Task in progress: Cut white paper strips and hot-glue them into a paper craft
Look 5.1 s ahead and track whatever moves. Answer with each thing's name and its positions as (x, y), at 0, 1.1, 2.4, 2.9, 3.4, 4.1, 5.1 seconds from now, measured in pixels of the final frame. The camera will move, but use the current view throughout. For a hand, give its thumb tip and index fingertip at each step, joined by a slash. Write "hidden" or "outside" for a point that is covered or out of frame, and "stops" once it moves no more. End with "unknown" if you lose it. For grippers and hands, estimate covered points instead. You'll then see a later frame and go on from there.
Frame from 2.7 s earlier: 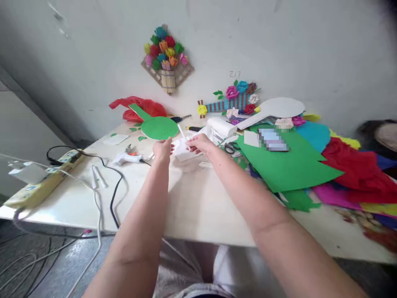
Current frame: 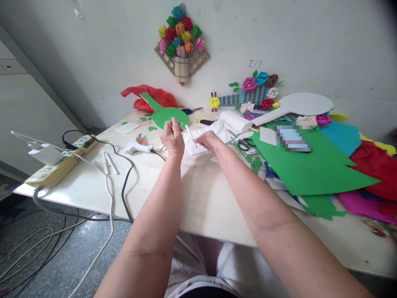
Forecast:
thin white stick: (190, 133) (186, 141) hidden (185, 142) (185, 143) (185, 142) hidden
left hand: (174, 121)/(181, 125) (159, 117)/(169, 123) (162, 118)/(172, 123) (162, 118)/(171, 122) (162, 119)/(171, 123) (161, 119)/(170, 124) (179, 142)/(181, 142)
right hand: (192, 140)/(198, 142) (188, 148)/(192, 149) unknown

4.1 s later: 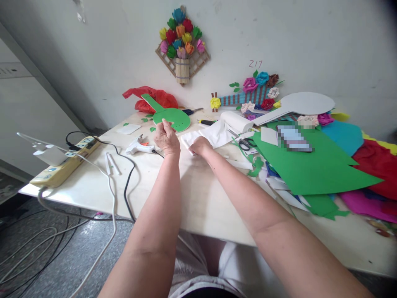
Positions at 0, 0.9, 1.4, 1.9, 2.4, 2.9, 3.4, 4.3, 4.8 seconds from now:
left hand: (162, 120)/(171, 124) (180, 142)/(183, 143) (185, 147)/(188, 143) (186, 148)/(190, 143) (181, 147)/(183, 140) (185, 147)/(187, 144) (183, 147)/(184, 141) (184, 147)/(185, 143) (173, 139)/(172, 134)

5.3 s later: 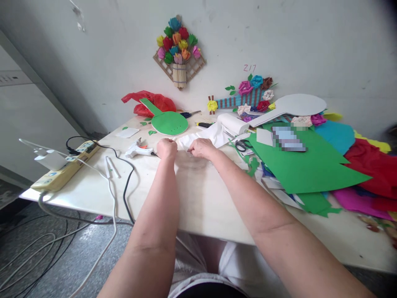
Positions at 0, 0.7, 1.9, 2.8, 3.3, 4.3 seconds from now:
left hand: (173, 145)/(173, 144) (176, 146)/(174, 145) (178, 149)/(182, 143) (179, 152)/(185, 145) stops

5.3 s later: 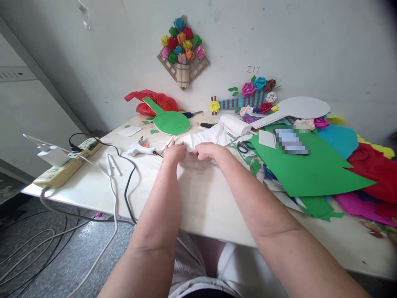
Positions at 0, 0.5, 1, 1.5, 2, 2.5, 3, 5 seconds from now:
left hand: (182, 152)/(187, 145) (176, 146)/(176, 140) (177, 143)/(178, 140) (183, 146)/(188, 145) (180, 145)/(181, 144) (182, 144)/(184, 144) (180, 146)/(182, 144) (190, 149)/(190, 146)
right hand: (201, 159)/(190, 156) (193, 152)/(192, 150) (194, 154)/(194, 151) (191, 151)/(195, 152) (194, 154)/(193, 151) (193, 150)/(192, 149) (188, 151)/(186, 146) (193, 151)/(192, 150)

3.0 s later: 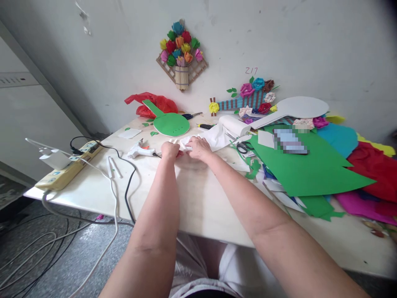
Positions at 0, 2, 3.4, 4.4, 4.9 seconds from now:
left hand: (180, 147)/(181, 146) (189, 150)/(189, 147) (180, 143)/(184, 144) unknown
right hand: (187, 152)/(185, 148) (193, 152)/(191, 152) (192, 147)/(193, 148) (192, 150)/(194, 151) (187, 152)/(192, 151)

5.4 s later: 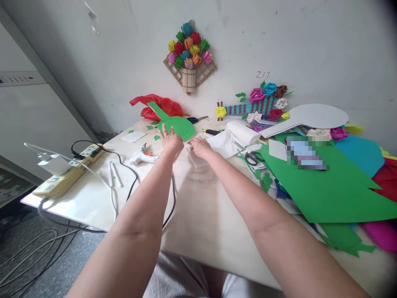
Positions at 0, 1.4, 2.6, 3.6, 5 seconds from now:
white tissue paper piece: (197, 156) (199, 157) (200, 158) (199, 158) (205, 150)
left hand: (181, 144)/(182, 143) (183, 149)/(185, 148) (183, 148)/(185, 148) (183, 148)/(185, 148) (201, 151)/(193, 152)
right hand: (192, 149)/(187, 146) (189, 147)/(187, 146) (187, 150)/(185, 145) (186, 151)/(184, 147) (193, 135)/(189, 133)

